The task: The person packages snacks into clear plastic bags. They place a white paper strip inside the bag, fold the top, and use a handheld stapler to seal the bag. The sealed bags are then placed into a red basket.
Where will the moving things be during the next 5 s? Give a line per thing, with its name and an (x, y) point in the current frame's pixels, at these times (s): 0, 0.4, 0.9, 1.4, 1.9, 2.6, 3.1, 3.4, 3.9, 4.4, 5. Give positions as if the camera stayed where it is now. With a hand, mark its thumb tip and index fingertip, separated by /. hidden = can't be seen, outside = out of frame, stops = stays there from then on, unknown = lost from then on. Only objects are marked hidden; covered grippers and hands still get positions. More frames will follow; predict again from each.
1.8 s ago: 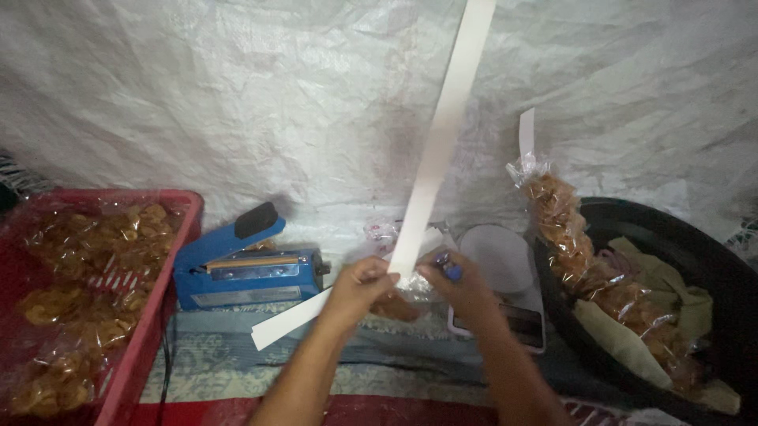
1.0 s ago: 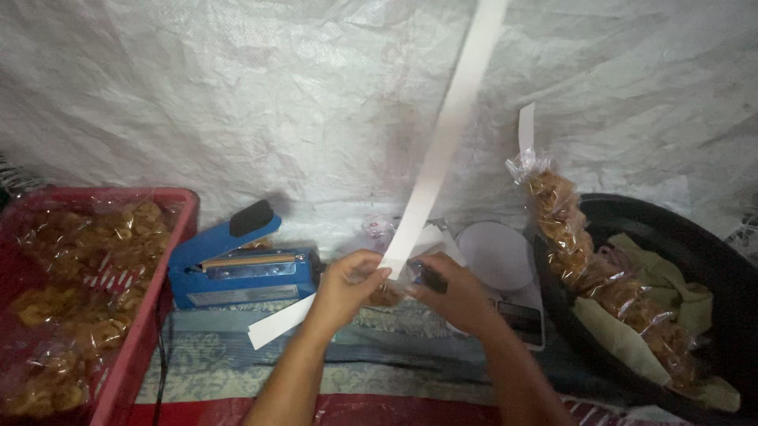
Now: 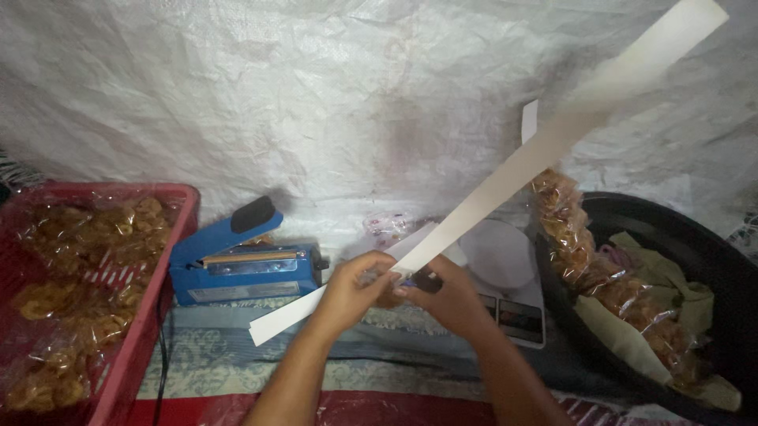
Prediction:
long white paper strip: (521, 168) (537, 180) (536, 169) (541, 182) (436, 147) (311, 147) (364, 144) (386, 166) (388, 172) (400, 161) (415, 167)
small blue handheld stapler: (422, 282) (421, 283) (425, 281) (415, 283) (430, 282) (428, 265) (420, 273) (420, 270) (420, 267) (420, 264) (447, 263)
clear bag of snacks: (388, 295) (390, 297) (394, 295) (391, 302) (390, 309) (346, 272) (361, 296) (379, 315) (381, 313) (378, 310) (387, 315)
clear bag of snacks: (97, 324) (97, 324) (97, 324) (97, 324) (97, 324) (97, 324) (97, 324) (97, 324) (85, 301) (77, 286) (391, 244)
left hand: (393, 278)/(399, 269) (396, 278)/(401, 270) (396, 293)/(402, 256) (398, 293)/(404, 269) (396, 293)/(405, 268) (344, 241)/(350, 232) (368, 251)/(372, 248) (384, 269)/(382, 259) (131, 240)/(121, 236) (101, 309)/(101, 283) (389, 240)/(386, 234)
right hand: (399, 294)/(403, 268) (399, 294)/(403, 270) (402, 293)/(406, 271) (398, 289)/(400, 268) (415, 298)/(411, 271) (412, 273)/(414, 259) (403, 282)/(404, 274) (398, 280)/(401, 276) (402, 276)/(404, 276) (403, 274)/(404, 273) (434, 256)/(425, 244)

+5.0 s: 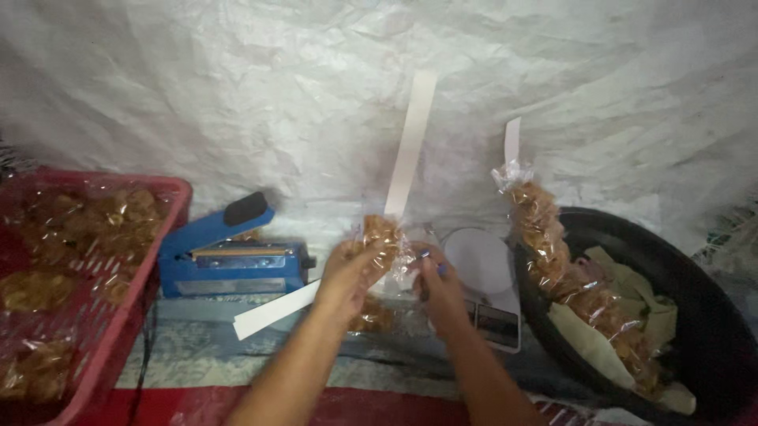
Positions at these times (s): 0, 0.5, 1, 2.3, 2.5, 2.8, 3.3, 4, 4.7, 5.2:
long white paper strip: (407, 160) (407, 160) (421, 190) (409, 176) (412, 176) (410, 171) (407, 173) (421, 177) stops
small blue handheld stapler: (434, 267) (478, 260) (448, 268) (421, 261) (428, 261) (430, 258) (427, 262) (437, 261) stops
clear bag of snacks: (372, 315) (372, 315) (364, 316) (378, 314) (385, 315) (387, 310) (389, 308) (389, 313) stops
clear bag of snacks: (381, 245) (416, 251) (395, 288) (382, 288) (387, 288) (386, 283) (391, 285) (392, 282) (394, 290) (392, 290)
left hand: (380, 241)/(376, 236) (384, 258)/(385, 241) (392, 257)/(391, 253) (372, 245)/(385, 253) (376, 258)/(385, 259) (371, 250)/(381, 247) (386, 284)/(394, 261) (392, 300)/(397, 267) (390, 280)/(395, 271) (388, 255)/(394, 257)
right hand: (422, 260)/(414, 248) (451, 250)/(456, 245) (419, 261)/(424, 260) (397, 264)/(403, 260) (403, 260)/(410, 255) (406, 256)/(414, 252) (405, 265)/(410, 251) (412, 264)/(419, 250) (414, 258)/(416, 266) (416, 260)/(416, 264)

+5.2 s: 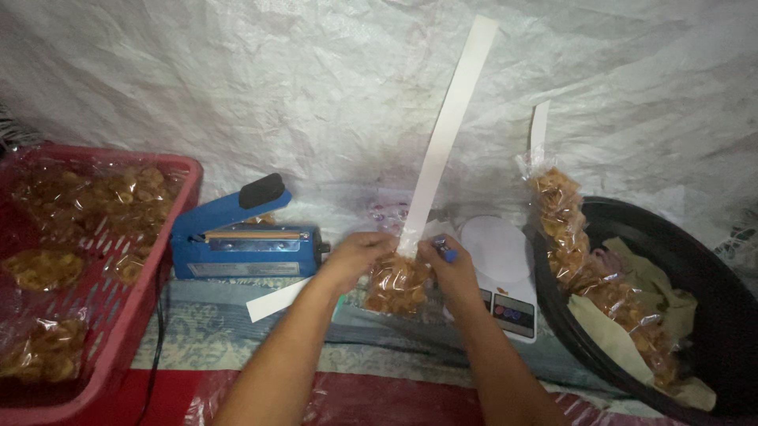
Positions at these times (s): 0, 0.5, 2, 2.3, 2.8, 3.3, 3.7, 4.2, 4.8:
long white paper strip: (436, 160) (435, 160) (479, 170) (496, 173) (505, 173) (496, 169) (502, 171) (479, 177) (526, 190)
small blue handheld stapler: (447, 250) (443, 251) (441, 260) (439, 267) (441, 269) (443, 270) (436, 267) stops
clear bag of snacks: (398, 278) (398, 279) (395, 289) (395, 291) (398, 293) (397, 295) (395, 294) (397, 298) (404, 302)
left hand: (392, 242)/(398, 244) (398, 242)/(399, 245) (406, 256)/(409, 254) (406, 258)/(409, 256) (408, 262)/(412, 259) (408, 264)/(411, 261) (405, 261)/(409, 259) (410, 262)/(415, 251) (413, 274)/(426, 252)
right hand: (422, 247)/(422, 251) (419, 249)/(419, 248) (414, 270)/(419, 245) (417, 276)/(417, 248) (421, 275)/(420, 256) (422, 276)/(417, 258) (416, 268)/(417, 249) (421, 284)/(419, 256) (417, 282)/(419, 264)

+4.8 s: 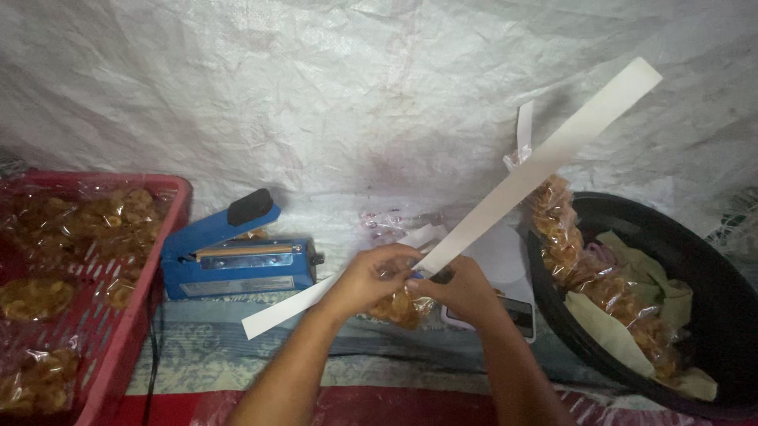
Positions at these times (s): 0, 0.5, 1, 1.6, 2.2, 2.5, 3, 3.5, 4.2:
long white paper strip: (515, 189) (515, 191) (510, 226) (450, 181) (449, 184) (456, 185) (443, 185) (424, 169) (385, 171)
small blue handheld stapler: (431, 276) (428, 279) (424, 276) (441, 256) (450, 252) (453, 253) (449, 249) (438, 243) (478, 253)
clear bag of snacks: (400, 308) (399, 312) (393, 310) (389, 305) (388, 299) (393, 298) (386, 296) stops
clear bag of snacks: (33, 298) (33, 298) (33, 298) (33, 298) (33, 298) (4, 304) outside (401, 246) (397, 246)
left hand: (408, 279)/(420, 257) (413, 295)/(417, 261) (407, 290)/(416, 250) (399, 263)/(399, 264) (69, 187)/(67, 183) (74, 291)/(75, 282) (56, 254)/(57, 235) (380, 230)/(386, 220) (381, 219)/(388, 222)
right hand: (412, 287)/(414, 269) (415, 290)/(414, 277) (411, 284)/(412, 264) (412, 266)/(416, 256) (418, 257)/(421, 248) (425, 253)/(423, 245) (419, 251)/(421, 246) (414, 251)/(413, 243) (445, 255)/(444, 231)

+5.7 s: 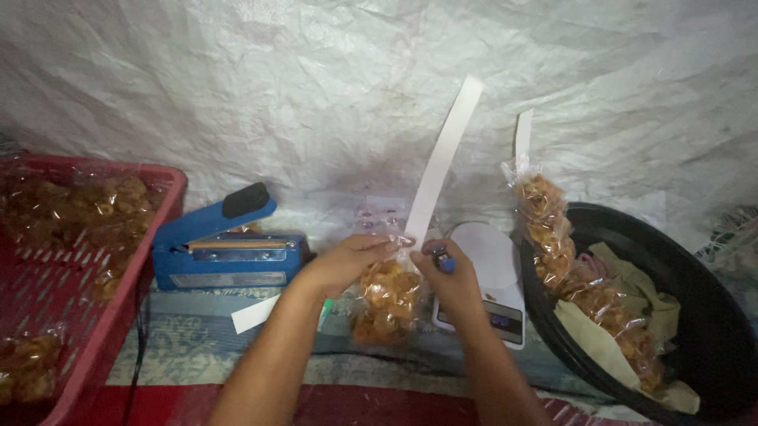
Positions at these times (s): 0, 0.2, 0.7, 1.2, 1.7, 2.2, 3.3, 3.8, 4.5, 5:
long white paper strip: (426, 201) (428, 195) (421, 196) (412, 201) (409, 201) (411, 202) (415, 201) (415, 199) (429, 196) (418, 191)
small blue handheld stapler: (443, 258) (451, 251) (444, 246) (441, 246) (450, 248) (442, 254) (441, 254) (442, 252) (466, 240) (454, 242)
clear bag of snacks: (379, 331) (383, 328) (388, 352) (381, 341) stops
left hand: (395, 247)/(408, 246) (398, 240)/(412, 232) (381, 297)/(405, 285) (374, 319)/(382, 258) (372, 270)/(384, 271) (375, 253)/(384, 260) (384, 245)/(391, 250) (390, 249)/(395, 247) stops
right hand: (415, 255)/(423, 253) (418, 257)/(427, 249) (413, 253)/(420, 245) (415, 248)/(418, 245) (421, 246)/(425, 245) (416, 252)/(422, 248) (412, 255)/(421, 249) (413, 254)/(421, 234) (453, 247)/(452, 228) (434, 259)/(441, 225)

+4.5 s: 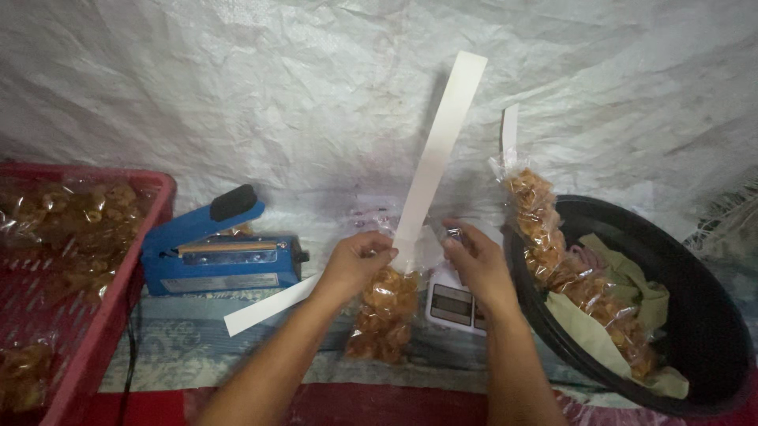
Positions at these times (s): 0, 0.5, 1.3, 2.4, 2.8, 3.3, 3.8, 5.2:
long white paper strip: (422, 195) (410, 190) (418, 194) (385, 188) (369, 207) (363, 205) stops
small blue handheld stapler: (458, 238) (447, 240) (424, 256) (448, 232) (413, 250) (396, 246) (344, 245) (348, 255)
clear bag of snacks: (390, 290) (386, 287) (378, 292) (378, 280) (370, 279) (358, 293) stops
left hand: (394, 253)/(393, 248) (389, 253)/(387, 250) (390, 260)/(391, 255) (376, 248)/(376, 243) (364, 234)/(346, 216) (400, 257)/(399, 241) (318, 208)/(333, 196) (344, 223)/(361, 232)
right hand: (446, 245)/(445, 227) (428, 257)/(433, 224) (405, 275)/(404, 247) (427, 234)/(432, 224) (419, 235)/(404, 234) (406, 248)/(392, 237) (377, 307)/(375, 286) (362, 255)/(357, 244)

